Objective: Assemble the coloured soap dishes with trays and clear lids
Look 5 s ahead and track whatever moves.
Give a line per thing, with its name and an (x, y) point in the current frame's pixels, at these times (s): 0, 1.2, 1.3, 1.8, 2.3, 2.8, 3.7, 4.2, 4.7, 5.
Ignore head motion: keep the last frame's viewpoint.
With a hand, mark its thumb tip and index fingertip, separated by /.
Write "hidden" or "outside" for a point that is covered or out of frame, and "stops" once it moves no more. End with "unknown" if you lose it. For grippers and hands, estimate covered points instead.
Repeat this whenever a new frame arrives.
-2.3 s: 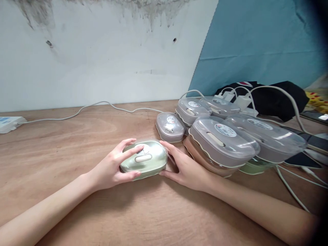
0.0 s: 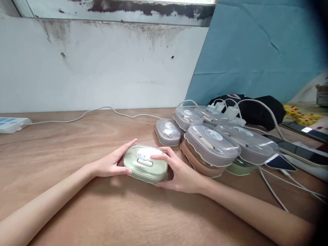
green soap dish: (145, 166) (170, 125) (170, 125) (170, 125) (170, 125) (170, 125) (145, 140) (141, 154) (150, 158) (147, 161)
clear lid with sticker: (145, 159) (170, 119) (170, 119) (170, 119) (170, 119) (170, 119) (145, 133) (141, 145) (150, 151) (140, 136)
left hand: (134, 170)/(138, 142) (138, 181)/(142, 155) (140, 185)/(145, 157) (140, 182)/(146, 156) (140, 183)/(146, 157) (138, 139)/(138, 134) (143, 152)/(143, 137) (143, 164)/(145, 149) (152, 171)/(151, 145) (142, 148)/(141, 131)
right hand: (159, 186)/(150, 159) (150, 177)/(142, 159) (152, 177)/(143, 158) (152, 177)/(143, 158) (152, 178)/(143, 159) (152, 177)/(143, 161) (160, 164)/(151, 157) (161, 153)/(158, 137) (153, 165)/(162, 133) (154, 164)/(161, 133)

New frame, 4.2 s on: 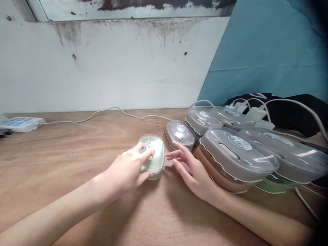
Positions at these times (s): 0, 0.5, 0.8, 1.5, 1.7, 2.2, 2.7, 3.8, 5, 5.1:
green soap dish: (151, 161) (161, 165) (157, 168) (154, 171) (155, 170) (158, 168) (132, 138) (128, 137) stops
clear lid with sticker: (151, 150) (161, 158) (151, 141) (108, 137) (107, 138) (104, 139) stops
cream tray: hidden hidden hidden hidden hidden (153, 191) (155, 175) (163, 161) (155, 141) (155, 140)
grey soap dish: (180, 138) (180, 138) (180, 138) (180, 138) (180, 138) (180, 138) (180, 138) (180, 138) (186, 144) (186, 145)
clear lid with sticker: (180, 131) (180, 131) (180, 131) (180, 131) (180, 131) (180, 131) (180, 131) (180, 131) (182, 136) (182, 138)
left hand: (153, 172)/(155, 154) (163, 181)/(161, 150) (153, 154)/(151, 134) (118, 144)/(111, 131) (128, 142)/(120, 126) (159, 184)/(159, 147) (139, 148)/(132, 133) (141, 152)/(139, 132) (156, 152)/(151, 150) (157, 152)/(153, 147)
right hand: (174, 160)/(170, 142) (165, 174)/(174, 137) (165, 172)/(173, 137) (163, 185)/(158, 174) (163, 187)/(158, 177) (166, 179)/(161, 166) (168, 182)/(157, 168) (165, 176)/(164, 156) (173, 161)/(173, 144) (174, 160)/(173, 144)

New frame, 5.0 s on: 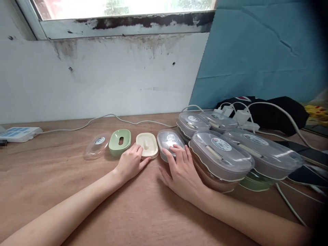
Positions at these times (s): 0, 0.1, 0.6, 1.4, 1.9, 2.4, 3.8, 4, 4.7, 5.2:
cream tray: (147, 146) (147, 145) (153, 141) (162, 142) (159, 140) stops
grey soap dish: (170, 147) (170, 149) (156, 185) (157, 187) (151, 181) (143, 179) (152, 155) (148, 163) (122, 129) (122, 136)
clear lid with sticker: (170, 140) (170, 142) (156, 177) (157, 178) (150, 171) (133, 145) (95, 144) stops
cream tray: hidden hidden hidden hidden hidden hidden (149, 188) (149, 188) (140, 179) (140, 180)
left hand: (148, 157)/(144, 154) (149, 156)/(145, 151) (151, 149)/(150, 140) (170, 146)/(161, 137) (148, 160)/(155, 147) (129, 162)/(131, 135) (154, 181)/(144, 143) (155, 186)/(151, 158) (125, 150)/(132, 137) (121, 147)/(129, 136)
right hand: (163, 164)/(163, 148) (164, 163)/(163, 147) (152, 205)/(145, 186) (153, 215)/(145, 196) (162, 202)/(148, 195) (159, 197)/(160, 150) (156, 180)/(152, 163) (156, 180)/(152, 157) (153, 193)/(145, 164) (154, 201)/(139, 178)

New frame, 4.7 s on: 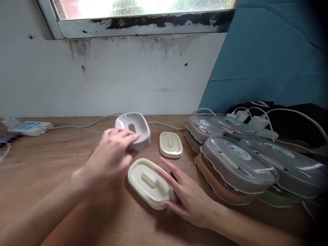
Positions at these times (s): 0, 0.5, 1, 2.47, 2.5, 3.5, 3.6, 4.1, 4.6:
grey soap dish: (133, 130) (131, 136) (131, 136) (128, 137) (128, 137) (132, 137) stops
cream tray: (150, 182) (150, 183) (151, 182) (169, 140) (169, 140) (176, 141) stops
grey soap dish: (238, 168) (238, 168) (238, 168) (238, 168) (238, 168) (228, 161) (226, 168) (155, 183) (155, 181)
clear lid with sticker: (239, 157) (239, 157) (239, 157) (239, 157) (239, 157) (231, 152) (228, 157) (152, 161) (111, 140)
left hand: (136, 151)/(143, 139) (130, 147)/(138, 137) (130, 147)/(138, 137) (135, 147)/(137, 136) (135, 147)/(137, 136) (169, 165)/(173, 146) (167, 166)/(171, 144) (144, 178)/(153, 146) (119, 148)/(112, 131)
right hand: (163, 199)/(156, 168) (164, 206)/(149, 182) (166, 202)/(150, 179) (170, 152)/(171, 145) (171, 152)/(172, 146) (224, 169)/(230, 149) (220, 176)/(222, 152) (167, 201)/(171, 153) (165, 202)/(154, 180)

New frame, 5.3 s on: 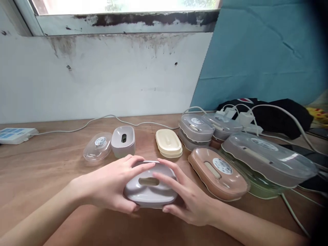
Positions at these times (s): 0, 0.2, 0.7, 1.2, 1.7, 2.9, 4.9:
grey soap dish: (151, 184) (128, 135) (125, 133) (125, 134) (125, 134) (121, 135) (121, 135)
cream tray: hidden (150, 188) (151, 179) (150, 173) (151, 170) (147, 141) (172, 138)
pink soap dish: (218, 176) (218, 176) (218, 176) (218, 176) (218, 176) (215, 179) (155, 189)
clear lid with sticker: (220, 169) (220, 169) (220, 169) (220, 169) (220, 169) (212, 167) (100, 143)
left hand: (132, 206)/(155, 162) (129, 150)/(129, 131) (131, 139)/(123, 134) (131, 140)/(126, 134) (131, 141)/(126, 135) (144, 142)/(141, 134) (108, 148)/(100, 134)
right hand: (163, 207)/(156, 171) (164, 203)/(160, 160) (161, 202)/(151, 173) (166, 190)/(155, 183) (162, 185)/(159, 187) (205, 186)/(204, 163) (172, 210)/(157, 191)

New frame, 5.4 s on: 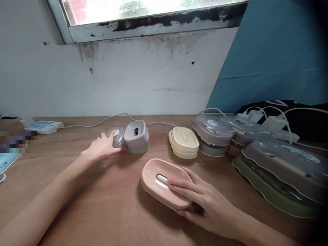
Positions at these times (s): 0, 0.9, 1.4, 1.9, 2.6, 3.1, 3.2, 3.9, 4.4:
pink soap dish: (167, 183) (135, 118) (138, 125) (138, 127) (140, 127) (138, 126) (138, 126) (135, 126) (133, 126)
clear lid with sticker: (115, 137) (116, 148) stops
cream tray: hidden (167, 186) (167, 185) (167, 186) (171, 178) (184, 138) (183, 138) (182, 135) (182, 135)
grey soap dish with clear lid: (213, 129) (213, 129) (213, 129) (213, 129) (213, 129) (213, 129) (213, 129) (209, 127) (167, 189)
left hand: (124, 147)/(114, 129) (140, 125)/(134, 113) (145, 130)/(134, 134) (144, 140)/(130, 139) (147, 140)/(137, 129) (145, 133)/(142, 129) (146, 135)/(142, 130) (167, 149)/(164, 121) (154, 210)/(167, 161)
right hand: (181, 207)/(168, 188) (182, 217)/(166, 179) (183, 212)/(164, 182) (183, 212)/(164, 182) (182, 201)/(169, 185) (178, 143)/(180, 140) (177, 142)/(181, 135) (204, 137)/(210, 115) (186, 216)/(187, 164)

